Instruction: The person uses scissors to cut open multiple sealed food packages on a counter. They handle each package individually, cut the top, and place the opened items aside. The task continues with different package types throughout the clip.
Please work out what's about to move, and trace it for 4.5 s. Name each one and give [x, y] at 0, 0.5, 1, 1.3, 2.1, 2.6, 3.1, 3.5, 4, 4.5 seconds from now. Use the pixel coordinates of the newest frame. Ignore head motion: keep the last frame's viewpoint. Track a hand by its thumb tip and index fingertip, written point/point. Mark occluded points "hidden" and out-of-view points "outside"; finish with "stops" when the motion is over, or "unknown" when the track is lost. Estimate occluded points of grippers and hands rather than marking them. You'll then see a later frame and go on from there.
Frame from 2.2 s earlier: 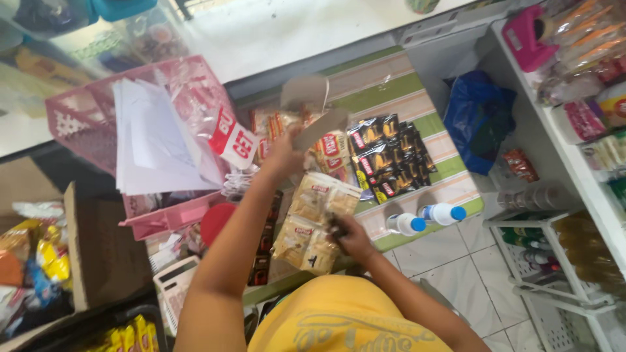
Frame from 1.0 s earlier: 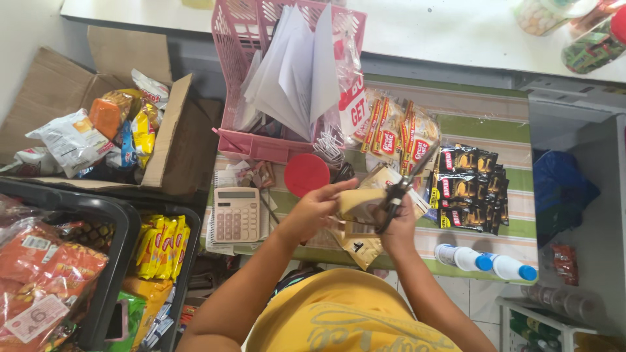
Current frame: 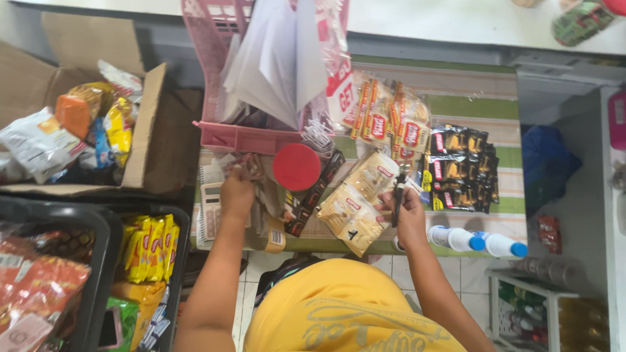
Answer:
black-handled scissors: [400, 188] [396, 197] [442, 219] [468, 238] [491, 250] [456, 244] [468, 249] [518, 230] [465, 238] [474, 230]
brown cardboard packaging piece: [266, 210] [273, 244] stops
strip of cream Kopiko sachets: [360, 202] [360, 202] [375, 206] [374, 207] [366, 193] [383, 187] [391, 194] [412, 203] [389, 195] [380, 199]
left hand: [246, 177]/[242, 172] [277, 208]/[265, 210] [396, 246]/[387, 200] [395, 247]/[388, 201] [386, 211]/[390, 198] [374, 187]/[374, 179] [405, 194]/[404, 186] [384, 224]/[399, 216] [384, 186]/[392, 159] [362, 212]/[364, 212]
right hand: [388, 197]/[391, 195] [391, 208]/[390, 209] [435, 230]/[426, 231] [459, 250]/[447, 249] [488, 262]/[474, 258] [451, 259]/[448, 257] [463, 258]/[456, 258] [494, 236]/[482, 222] [435, 258]/[440, 236] [468, 240]/[464, 240]

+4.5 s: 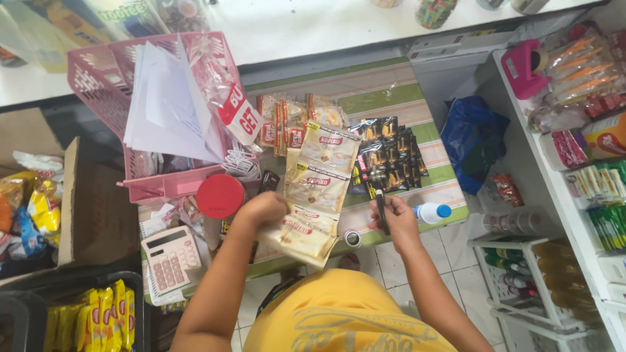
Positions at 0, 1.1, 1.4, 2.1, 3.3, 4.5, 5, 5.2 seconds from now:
black-handled scissors: [379, 193] [411, 206] [415, 197] [413, 198] [389, 201] [371, 196] [412, 159] [398, 168]
strip of cream Kopiko sachets: [315, 196] [303, 184] [312, 171] [331, 179] [334, 187] [337, 190] [326, 194] [325, 194]
left hand: [284, 211]/[289, 211] [287, 157]/[289, 130] [295, 155]/[293, 119] [320, 171]/[330, 137] [333, 187]/[339, 145] [335, 194]/[346, 160] [330, 161]/[328, 126] [330, 171]/[329, 143]
right hand: [375, 203]/[376, 204] [418, 220]/[413, 218] [429, 218]/[417, 204] [432, 215]/[418, 198] [401, 215]/[402, 216] [379, 210]/[382, 213] [408, 179]/[409, 179] [385, 195]/[388, 181]

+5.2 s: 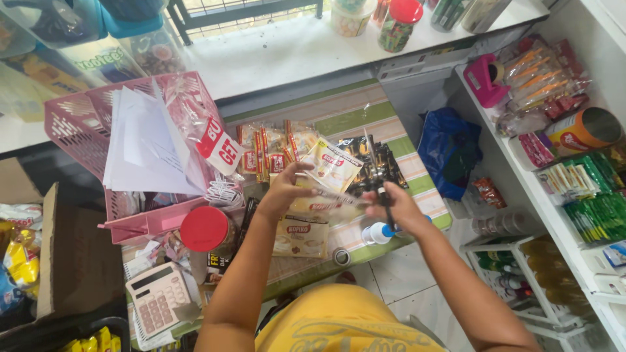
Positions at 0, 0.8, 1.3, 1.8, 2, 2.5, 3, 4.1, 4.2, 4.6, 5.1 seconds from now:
black-handled scissors: [379, 184] [393, 205] [388, 212] [378, 213] [375, 213] [369, 217] [356, 219] [340, 213] [342, 210] [369, 176] [388, 217]
strip of cream Kopiko sachets: [313, 215] [304, 188] [315, 195] [318, 199] [318, 198] [314, 209] [319, 215] [311, 232] [313, 231] [323, 214] [288, 202]
single cream Kopiko sachet: [331, 167] [351, 173] hidden hidden hidden hidden hidden hidden hidden hidden hidden
single cream Kopiko sachet: hidden hidden hidden hidden hidden hidden hidden [332, 157] [333, 160] [312, 164] [312, 164]
left hand: [315, 192]/[313, 166] [273, 177]/[279, 170] [289, 176]/[294, 169] [292, 181]/[300, 173] [295, 181]/[305, 173] [301, 195]/[298, 167] [308, 218]/[317, 179] [292, 154]/[307, 148] [293, 158]/[297, 157] [296, 217]/[302, 203] [259, 188]/[263, 176]
right hand: [369, 211]/[371, 197] [413, 223]/[400, 209] [401, 230]/[395, 222] [391, 230]/[390, 227] [390, 230]/[388, 228] [381, 230]/[384, 231] [363, 233]/[366, 232] [351, 240]/[349, 236] [352, 237]/[348, 234] [365, 198]/[364, 195] [400, 237]/[390, 223]

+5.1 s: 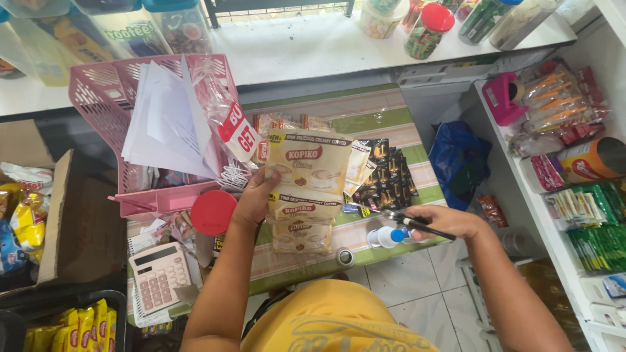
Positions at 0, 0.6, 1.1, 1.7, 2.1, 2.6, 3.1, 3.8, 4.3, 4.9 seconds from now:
black-handled scissors: [401, 218] [386, 220] [374, 220] [371, 222] [362, 221] [350, 219] [347, 209] [379, 182] [401, 211] [389, 216]
strip of cream Kopiko sachets: [303, 193] [319, 194] [325, 196] [320, 206] [323, 210] [322, 210] [318, 223] [330, 207] [308, 190] [320, 194]
single cream Kopiko sachet: hidden hidden hidden hidden hidden hidden [353, 174] [345, 159] stops
left hand: [277, 175]/[281, 164] [294, 176]/[301, 167] [300, 178]/[309, 170] [301, 200]/[308, 166] [309, 210]/[321, 176] [313, 212]/[324, 179] [308, 199]/[322, 170] [305, 210]/[313, 199] [280, 177]/[285, 164] [292, 180]/[299, 167]
right hand: [412, 239]/[402, 224] [394, 239]/[393, 231] [386, 237]/[390, 237] [379, 234]/[386, 237] [369, 234]/[378, 236] [357, 233]/[365, 238] [347, 230]/[357, 222] [368, 199]/[370, 192] [411, 233]/[402, 216] [399, 237]/[402, 226]

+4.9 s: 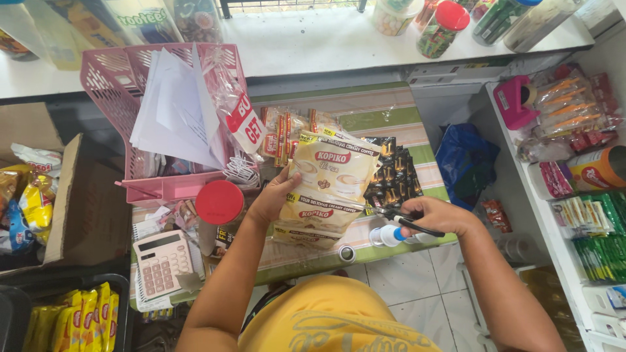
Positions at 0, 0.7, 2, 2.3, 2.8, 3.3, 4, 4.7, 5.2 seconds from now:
black-handled scissors: [393, 215] [381, 219] [360, 221] [354, 222] [354, 221] [373, 210] [397, 222] [386, 219] [371, 220]
strip of cream Kopiko sachets: [325, 191] [329, 196] [330, 208] [328, 211] [323, 229] [329, 222] [312, 173] [326, 177] [329, 184]
single cream Kopiko sachet: hidden hidden hidden hidden [346, 180] [350, 157] stops
left hand: [297, 175]/[304, 162] [309, 180]/[317, 169] [312, 212]/[322, 180] [314, 216]/[325, 183] [312, 201]/[324, 175] [311, 197]/[318, 194] [283, 177]/[289, 165] [298, 174]/[306, 164] [300, 179]/[309, 170]
right hand: [403, 236]/[405, 226] [389, 236]/[394, 233] [369, 234]/[368, 234] [362, 238]/[365, 239] [365, 244]/[365, 243] [375, 238]/[374, 234] [409, 245]/[398, 230] [393, 241]/[392, 231] [379, 236]/[381, 234]

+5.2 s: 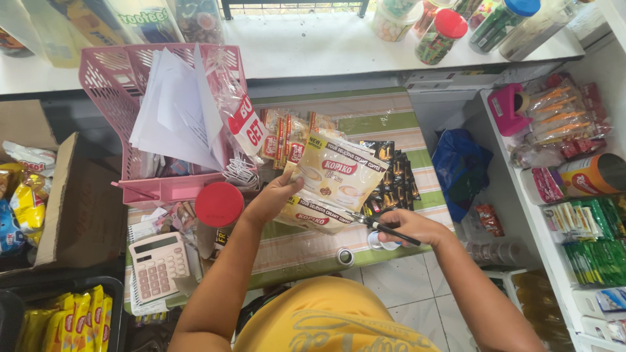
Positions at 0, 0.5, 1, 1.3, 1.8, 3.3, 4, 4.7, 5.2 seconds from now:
black-handled scissors: [370, 222] [357, 222] [353, 221] [359, 221] [354, 225] [340, 220] [367, 217] [420, 132] [398, 212]
strip of cream Kopiko sachets: [329, 186] [331, 191] [326, 195] [326, 194] [327, 202] [313, 221] [326, 218] [329, 167] [308, 178]
single cream Kopiko sachet: hidden hidden hidden hidden hidden [335, 175] [344, 186] [349, 189] [355, 191]
left hand: [300, 181]/[309, 172] [300, 180]/[311, 175] [298, 208]/[305, 170] [300, 209]/[309, 172] [304, 213]/[315, 177] [329, 167]/[320, 153] [322, 175]/[314, 175] [294, 188]/[303, 177] [286, 176]/[291, 170]
right hand: [379, 238]/[380, 236] [365, 237]/[369, 238] [361, 236]/[368, 239] [368, 234]/[375, 238] [363, 238]/[368, 241] [337, 240]/[342, 232] [353, 237]/[358, 228] [382, 164]/[387, 156] [392, 222]/[394, 220]

